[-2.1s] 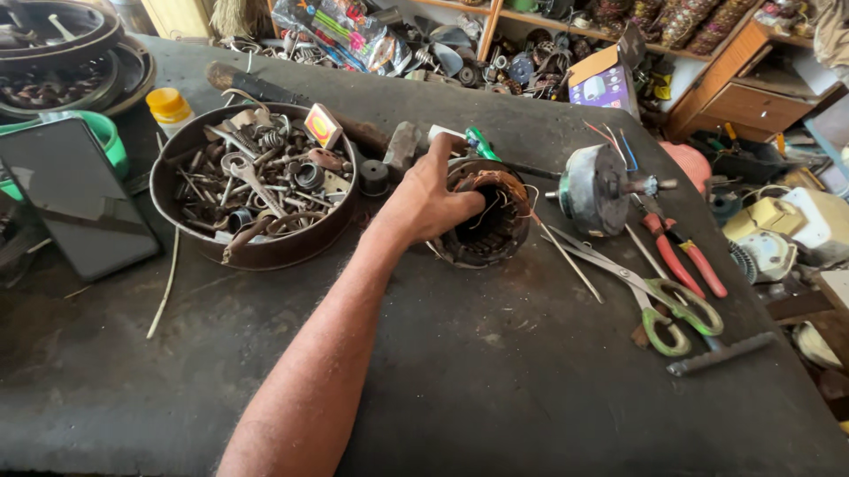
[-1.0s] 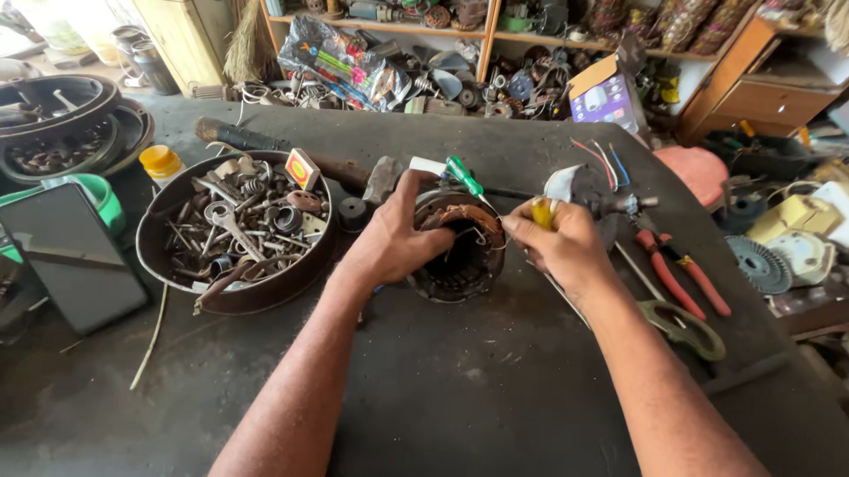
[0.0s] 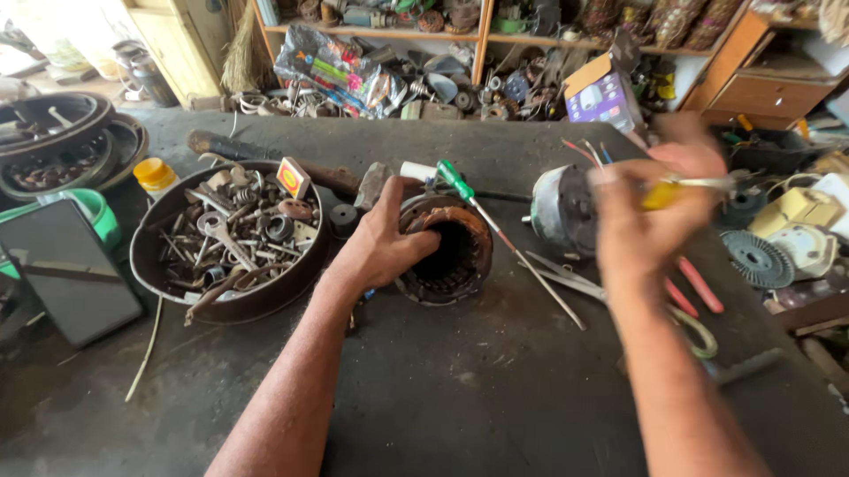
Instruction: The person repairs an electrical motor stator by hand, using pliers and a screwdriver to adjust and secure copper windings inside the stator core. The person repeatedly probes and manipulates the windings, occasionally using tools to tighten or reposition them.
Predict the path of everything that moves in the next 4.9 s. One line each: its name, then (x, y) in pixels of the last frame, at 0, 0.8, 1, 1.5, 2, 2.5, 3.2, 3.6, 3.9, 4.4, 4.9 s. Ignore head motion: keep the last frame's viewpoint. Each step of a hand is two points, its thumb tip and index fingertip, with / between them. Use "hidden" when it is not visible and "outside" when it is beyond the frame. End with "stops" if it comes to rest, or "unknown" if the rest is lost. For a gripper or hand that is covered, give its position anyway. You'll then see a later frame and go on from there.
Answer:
motor stator with copper windings: (443, 249) (446, 255) (446, 260) (450, 262) (449, 261) (452, 264) (450, 264) stops
yellow-handled screwdriver: (657, 196) (520, 244) (519, 246) (522, 243) (625, 216) (520, 252) (555, 255) (616, 186) (532, 238) stops
left hand: (434, 241)/(416, 187) (437, 250)/(421, 185) (440, 256)/(427, 187) (443, 261)/(435, 191) (442, 262)/(438, 188) (451, 269)/(450, 192) (447, 268)/(446, 190) (443, 265)/(443, 188) (438, 262)/(438, 187) stops
right hand: (574, 203)/(580, 215) (479, 245)/(482, 221) (474, 248)/(480, 228) (479, 240)/(480, 233) (578, 193)/(569, 191) (477, 259)/(473, 243) (553, 244)/(548, 240) (571, 202)/(567, 187) (491, 261)/(488, 235) (479, 257)/(485, 241) (488, 238)/(490, 226)

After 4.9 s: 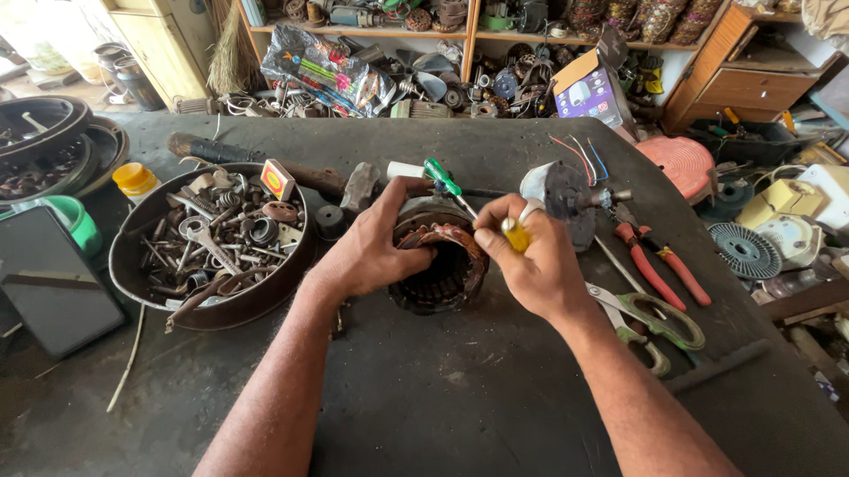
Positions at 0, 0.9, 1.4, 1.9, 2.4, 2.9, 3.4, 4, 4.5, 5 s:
yellow-handled screwdriver: (516, 236) (535, 213) (521, 242) (522, 246) (513, 252) (503, 247) (506, 247) (530, 237) (513, 249) (505, 251)
left hand: (426, 257)/(424, 184) (420, 245)/(411, 183) (417, 240)/(406, 185) (418, 240)/(407, 184) (419, 240)/(405, 183) (416, 239)/(401, 184) (418, 239)/(401, 185) (426, 254)/(419, 184) stops
right hand: (475, 236)/(477, 224) (526, 213)/(547, 195) (516, 257)/(501, 231) (525, 255)/(509, 235) (516, 260)/(497, 239) (498, 257)/(484, 237) (502, 247)/(493, 237) (506, 238)/(504, 223) (469, 239)/(474, 223) (482, 246)/(480, 244)

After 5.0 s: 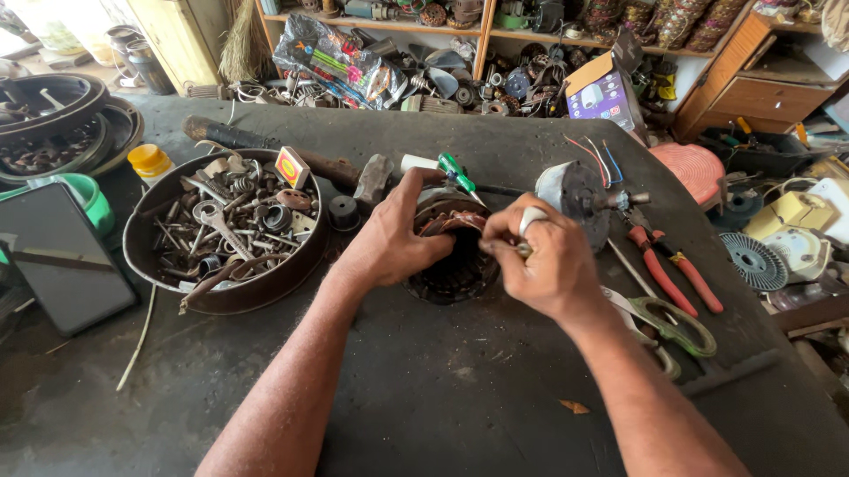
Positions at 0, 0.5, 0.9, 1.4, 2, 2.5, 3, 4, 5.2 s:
motor stator with copper windings: (451, 248) (446, 245) (449, 244) (447, 244) (443, 243) (452, 248) (473, 262) (444, 266) (445, 254)
yellow-handled screwdriver: (523, 248) (522, 246) (522, 245) (521, 243) (709, 226) (552, 222) (527, 217) (532, 236) (532, 234)
left hand: (446, 242)/(433, 173) (440, 239)/(429, 173) (443, 231)/(425, 174) (441, 231)/(420, 174) (435, 232)/(418, 177) (448, 251)/(436, 171) (465, 305)/(486, 192) (433, 254)/(455, 202) (445, 234)/(445, 191)
right hand: (499, 241)/(498, 239) (564, 202)/(570, 195) (489, 231)/(497, 220) (487, 230)/(493, 226) (751, 173)/(720, 176) (530, 224)/(535, 195) (527, 223)/(504, 196) (511, 234)/(507, 214) (521, 239)/(514, 226)

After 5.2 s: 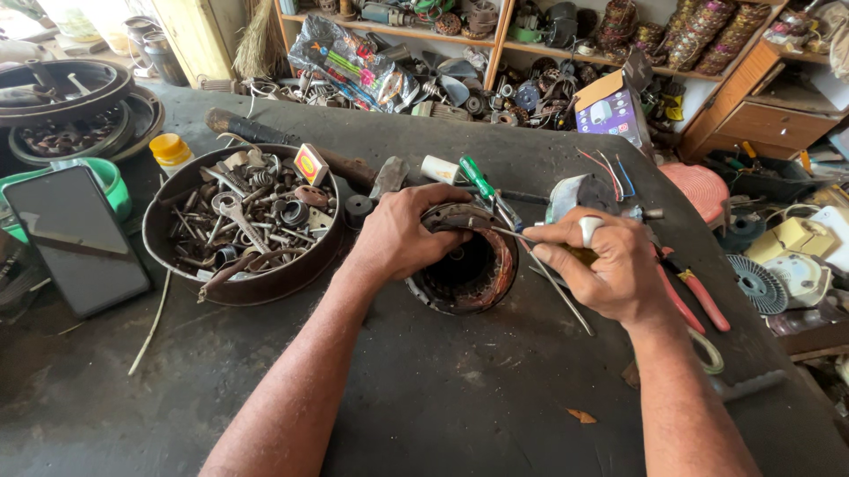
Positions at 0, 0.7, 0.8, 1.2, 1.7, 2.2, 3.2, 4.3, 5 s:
yellow-handled screwdriver: (550, 242) (554, 243) (552, 241) (550, 240) (526, 252) (552, 245) (553, 249) (540, 252) (556, 245)
left hand: (463, 238)/(465, 196) (464, 237)/(469, 196) (463, 237)/(467, 196) (465, 238)/(467, 197) (461, 241)/(473, 196) (471, 245)/(475, 198) (477, 251)/(483, 204) (481, 250)/(496, 214) (486, 239)/(487, 222)
right hand: (540, 246)/(533, 233) (548, 244)/(539, 233) (542, 245)/(535, 233) (538, 244)/(534, 231) (514, 256)/(509, 245) (544, 247)/(534, 232) (543, 256)/(530, 239) (529, 259)/(520, 243) (547, 248)/(537, 230)

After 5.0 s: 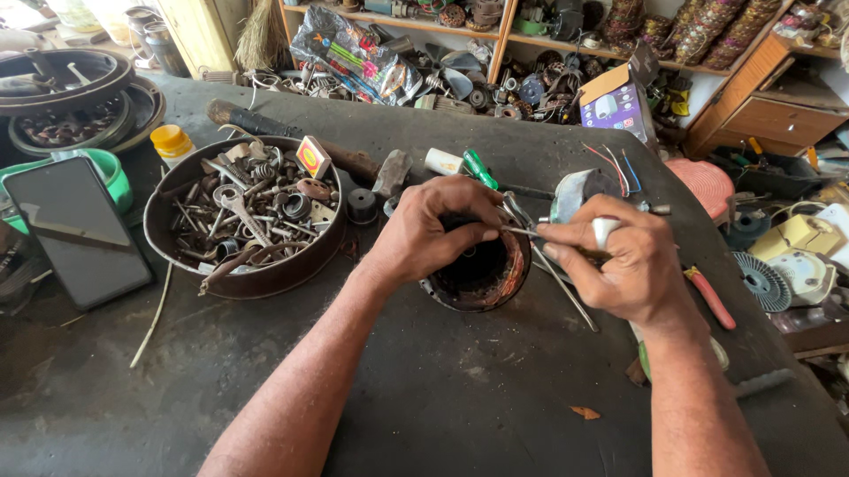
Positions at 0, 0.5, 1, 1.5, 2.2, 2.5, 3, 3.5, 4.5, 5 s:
yellow-handled screwdriver: (562, 241) (565, 237) (582, 233) (564, 244) (551, 241) (575, 224) (591, 222) (584, 205) (546, 244) (540, 240)
left hand: (492, 235)/(493, 217) (493, 233)/(492, 192) (492, 229)/(493, 182) (497, 232)/(496, 186) (500, 233)/(497, 186) (494, 229)/(489, 176) (498, 231)/(494, 175) (492, 255)/(498, 206) (495, 264)/(488, 227) (496, 259)/(490, 227)
right hand: (553, 244)/(544, 226) (555, 239)/(547, 225) (569, 233)/(562, 218) (553, 243)/(544, 227) (542, 243)/(533, 227) (559, 225)/(552, 212) (556, 227)/(550, 209) (576, 209)/(574, 190) (538, 240)/(519, 245) (528, 247)/(510, 233)

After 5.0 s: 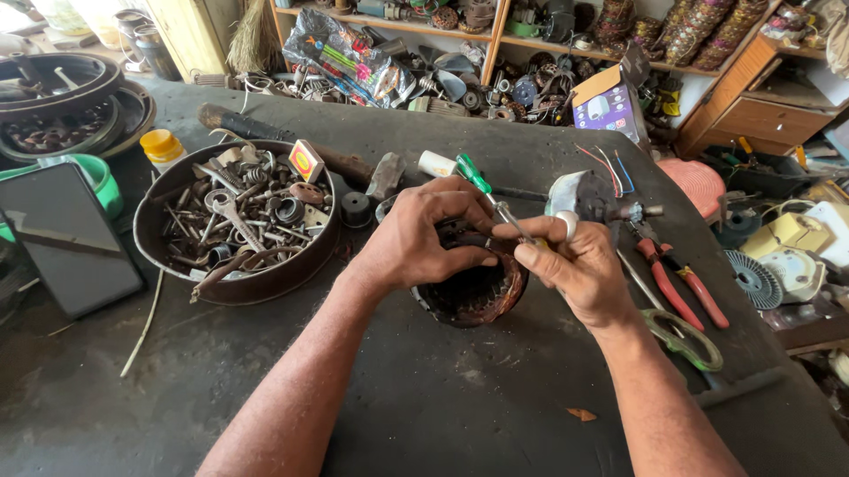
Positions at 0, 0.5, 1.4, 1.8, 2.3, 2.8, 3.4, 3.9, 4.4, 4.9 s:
motor stator with copper windings: (470, 268) (470, 267) (475, 262) (481, 269) (487, 279) stops
yellow-handled screwdriver: (533, 242) (544, 235) (560, 242) (581, 242) (599, 207) (608, 233) (588, 239) stops
left hand: (490, 262)/(483, 230) (492, 262)/(488, 229) (470, 277)/(460, 194) (476, 274)/(475, 200) (496, 301)/(511, 231) (490, 312)/(511, 231) stops
right hand: (522, 250)/(504, 235) (518, 255)/(516, 244) (524, 251)/(526, 253) (548, 259)/(545, 241) (598, 219)/(621, 176) (622, 222)/(641, 160) (569, 239)/(596, 193) (542, 252)/(582, 194) (542, 267)/(585, 216) (556, 255)/(589, 215)

